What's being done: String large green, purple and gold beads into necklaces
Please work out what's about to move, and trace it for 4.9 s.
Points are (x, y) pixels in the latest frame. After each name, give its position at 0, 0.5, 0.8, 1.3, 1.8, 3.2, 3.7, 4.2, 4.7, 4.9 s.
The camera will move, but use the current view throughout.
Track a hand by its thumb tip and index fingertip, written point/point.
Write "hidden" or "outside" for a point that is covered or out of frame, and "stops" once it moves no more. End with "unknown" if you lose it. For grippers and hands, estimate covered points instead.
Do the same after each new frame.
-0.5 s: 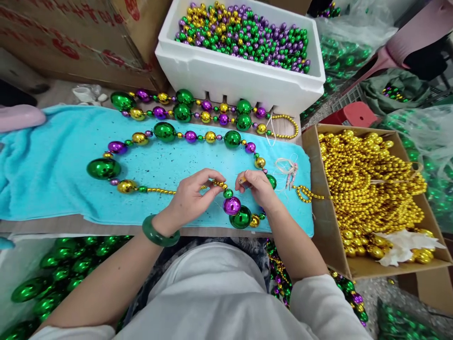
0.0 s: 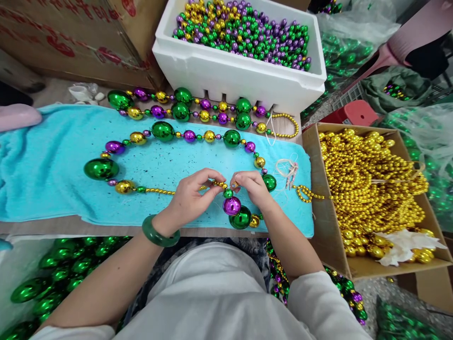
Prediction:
large green, purple and gold bead necklace: (190, 136) (190, 136) (190, 135) (192, 136) (190, 135) hidden hidden outside (347, 319) (347, 319)
pink lighter: (236, 183) (233, 184) (232, 184) (232, 184) hidden (269, 158) stops
right hand: (233, 176)/(232, 190) (231, 176)/(230, 190) (230, 177)/(231, 191) (231, 178)/(232, 192) (262, 147)/(262, 155) unknown

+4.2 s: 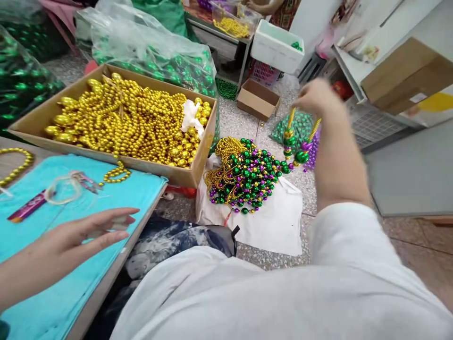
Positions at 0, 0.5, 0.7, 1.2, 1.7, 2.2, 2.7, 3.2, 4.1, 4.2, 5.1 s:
large green, purple and gold bead necklace: (296, 153) (231, 177) (231, 177) hidden hidden hidden hidden hidden hidden hidden hidden
pink thread snips with white loop: (79, 183) (79, 183) (79, 183) (65, 193) (26, 183) (8, 176) (32, 188) (66, 206) stops
long beading needle with thread: (63, 234) (63, 234) (63, 234) (63, 234) (63, 234) (63, 234) (63, 234) (63, 234) hidden hidden outside
right hand: (293, 85)/(299, 108) (211, 196)/(215, 194) (179, 215)/(179, 216) (63, 187)/(64, 191) (4, 158)/(6, 159) outside (46, 190)/(48, 194) (65, 177)/(72, 182) (44, 173)/(54, 171) (10, 165)/(26, 162) outside

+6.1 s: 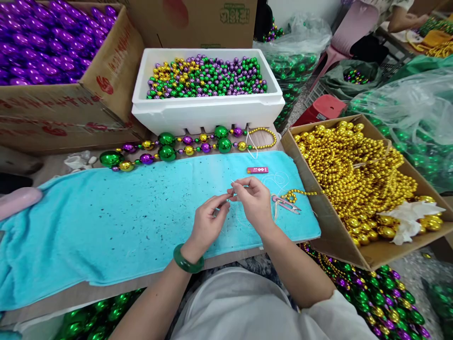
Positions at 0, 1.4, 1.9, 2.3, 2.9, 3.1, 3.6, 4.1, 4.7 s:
long beading needle with thread: (230, 195) (208, 139) (221, 156) (230, 168) (241, 183) (238, 183) (229, 184) stops
handful of large gold beads: hidden hidden hidden hidden hidden hidden (347, 231) (349, 239) (365, 227)
left hand: (228, 204)/(234, 196) (205, 150)/(209, 133) unknown
right hand: (233, 184)/(236, 187) (423, 110)/(428, 108) (382, 125)/(385, 125) (333, 140)/(336, 140) (286, 181)/(280, 176) (359, 214)/(351, 213) (347, 235)/(345, 226) (352, 244)/(349, 234) (371, 234)/(369, 227)

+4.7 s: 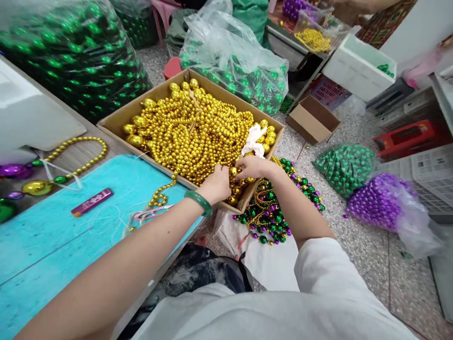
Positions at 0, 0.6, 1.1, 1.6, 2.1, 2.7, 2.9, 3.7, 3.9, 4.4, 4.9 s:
handful of large gold beads: (234, 176) (242, 164) (106, 201) outside outside outside stops
left hand: (223, 188)/(226, 176) (230, 189)/(238, 177) (41, 257)/(46, 218) outside outside outside unknown
right hand: (238, 179)/(238, 173) (242, 140)/(229, 152) (79, 212)/(117, 208) outside outside outside outside unknown

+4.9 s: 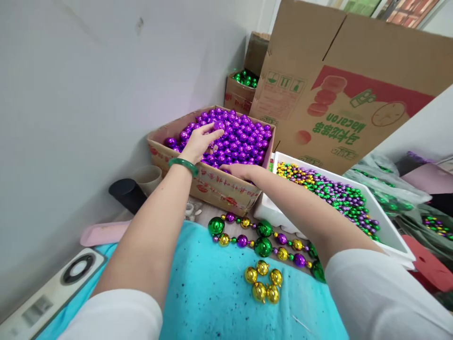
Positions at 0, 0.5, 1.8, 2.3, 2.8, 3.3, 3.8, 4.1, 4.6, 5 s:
handful of large purple beads: (217, 130) (231, 145) (230, 266) (233, 263) stops
handful of large green beads: hidden hidden hidden hidden outside outside outside outside (194, 302) (206, 262)
left hand: (224, 133)/(222, 127) (226, 130)/(221, 122) (221, 295)/(216, 253) outside outside outside outside outside (187, 324)/(190, 294) (196, 260)/(190, 249)
right hand: (227, 183)/(217, 175) (241, 146)/(248, 138) (263, 286)/(257, 279) outside outside outside outside outside outside/(199, 295) (198, 319)/(209, 280)

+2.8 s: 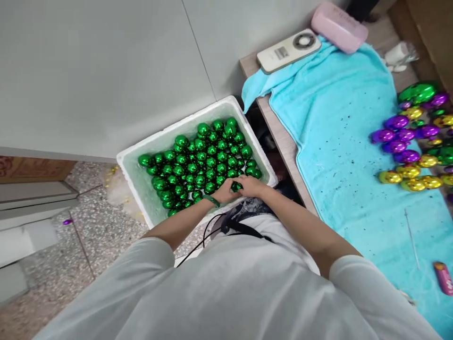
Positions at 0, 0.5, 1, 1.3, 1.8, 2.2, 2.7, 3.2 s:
handful of large green beads: (236, 186) (236, 186) (240, 183) (236, 169) (354, 132) (373, 120) (371, 126) (371, 126)
left hand: (239, 195)/(236, 182) (238, 195)/(232, 181) (235, 176)/(240, 181) (234, 160)/(238, 157) (386, 123)/(376, 118) (389, 103)/(377, 95) (349, 43)/(336, 42) (168, 169)/(163, 173)
right hand: (238, 191)/(233, 181) (233, 188)/(234, 179) (238, 174)/(239, 178) (239, 158)/(239, 157) (352, 140)/(369, 128) (359, 140)/(377, 129) (358, 158)/(384, 144) (344, 158)/(378, 132)

